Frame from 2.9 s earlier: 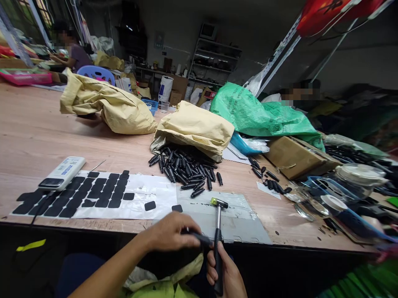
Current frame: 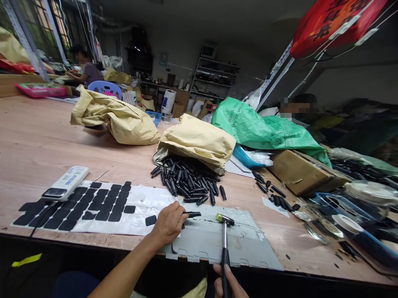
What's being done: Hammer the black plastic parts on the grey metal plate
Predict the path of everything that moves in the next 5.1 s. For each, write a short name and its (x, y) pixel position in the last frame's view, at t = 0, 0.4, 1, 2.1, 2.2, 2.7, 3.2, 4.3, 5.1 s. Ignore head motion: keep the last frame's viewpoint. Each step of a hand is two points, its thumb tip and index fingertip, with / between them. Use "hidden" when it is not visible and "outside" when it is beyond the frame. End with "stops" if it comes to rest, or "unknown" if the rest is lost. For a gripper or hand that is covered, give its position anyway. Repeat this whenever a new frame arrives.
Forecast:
small mallet with black handle and yellow tip: (221, 252) (225, 252) (225, 252) (225, 253) (225, 253) (218, 249) (211, 245) (223, 252) (223, 251)
black plastic part: (192, 200) (192, 200) (192, 200) (189, 215) (189, 214) (188, 214) (190, 215) hidden hidden
left hand: (186, 212)/(185, 217) outside (192, 284)/(191, 278) (191, 218)/(189, 213) (191, 217)/(188, 214) (191, 217)/(189, 215) (191, 217)/(188, 215) (169, 291)/(175, 287) (187, 202)/(189, 203)

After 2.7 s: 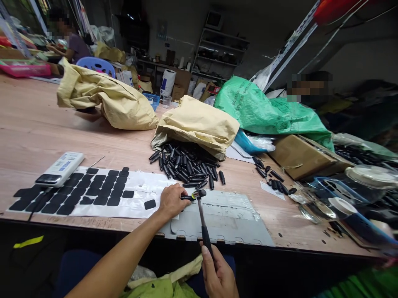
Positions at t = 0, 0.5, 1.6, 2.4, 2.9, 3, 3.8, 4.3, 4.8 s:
black plastic part: hidden hidden (191, 185) (190, 187) (188, 195) (188, 196) (188, 194) (198, 206) hidden
left hand: (190, 201)/(188, 198) (190, 201)/(187, 198) (169, 263)/(174, 260) (186, 187)/(188, 187) (190, 197)/(187, 194) (190, 197)/(188, 194) (190, 197)/(189, 195) (193, 209)/(196, 211) (164, 266)/(165, 260)

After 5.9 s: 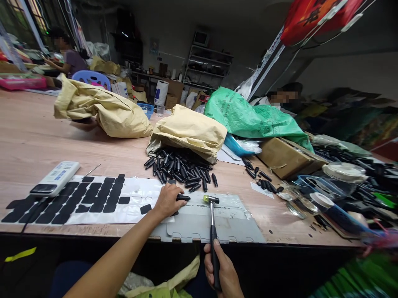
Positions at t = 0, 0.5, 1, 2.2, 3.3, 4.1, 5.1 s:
small mallet with black handle and yellow tip: (213, 232) (205, 229) (196, 226) (214, 231) stops
left hand: (186, 202)/(184, 197) (185, 201)/(184, 198) (186, 201)/(183, 200) (183, 195)/(182, 195) (149, 279)/(152, 284) (214, 182)/(214, 175) (215, 183)/(213, 181)

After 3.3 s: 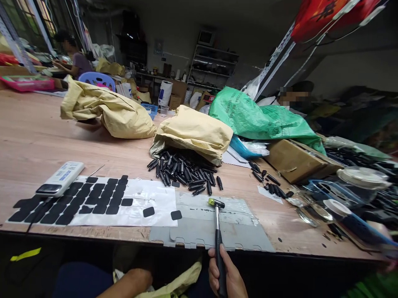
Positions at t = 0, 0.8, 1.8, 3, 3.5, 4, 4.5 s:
small mallet with black handle and yellow tip: (218, 236) (220, 236) (219, 234) (219, 235) (220, 237) (218, 242) (213, 244)
black plastic part: hidden hidden hidden hidden (219, 187) (188, 212) (190, 212)
left hand: (152, 282)/(155, 288) (219, 184)/(219, 178) (220, 186)/(217, 183) (213, 173)/(211, 173) (213, 188)/(214, 188) (188, 215)/(189, 209) (189, 215)/(188, 210)
right hand: (221, 243)/(210, 253) (222, 244)/(208, 253) (225, 244)/(211, 256) (225, 249)/(210, 254) (224, 245)/(210, 254) (217, 256)/(209, 255) (213, 266)/(212, 251)

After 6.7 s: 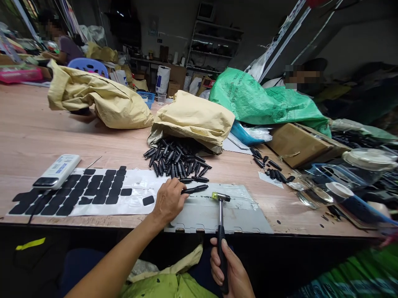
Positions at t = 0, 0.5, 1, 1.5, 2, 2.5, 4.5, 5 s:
small mallet with black handle and yellow tip: (221, 231) (212, 233) (214, 232) (217, 230) (219, 233) (218, 232) hidden (219, 230)
black plastic part: (188, 191) (189, 200) (188, 199) (191, 200) (196, 226) hidden hidden hidden
black plastic part: (201, 188) (201, 188) (201, 188) (201, 188) (201, 188) (201, 188) (186, 197) (194, 201)
left hand: (186, 193)/(185, 191) (189, 203)/(188, 199) (189, 203)/(188, 200) (189, 204)/(188, 199) (189, 230)/(192, 225) (162, 273)/(166, 262) (188, 200)/(188, 197) (193, 204)/(194, 204)
right hand: (222, 238)/(211, 241) (211, 248)/(205, 246) unknown

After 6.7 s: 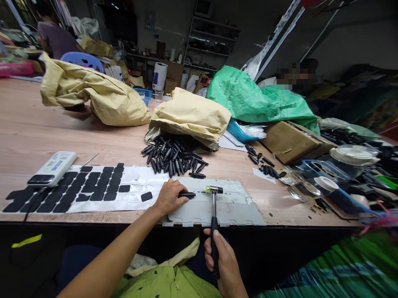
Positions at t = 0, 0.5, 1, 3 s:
small mallet with black handle and yellow tip: (215, 222) (211, 224) (199, 226) hidden
right hand: (214, 229)/(204, 230) (208, 241)/(205, 237) (199, 242)/(195, 240) unknown

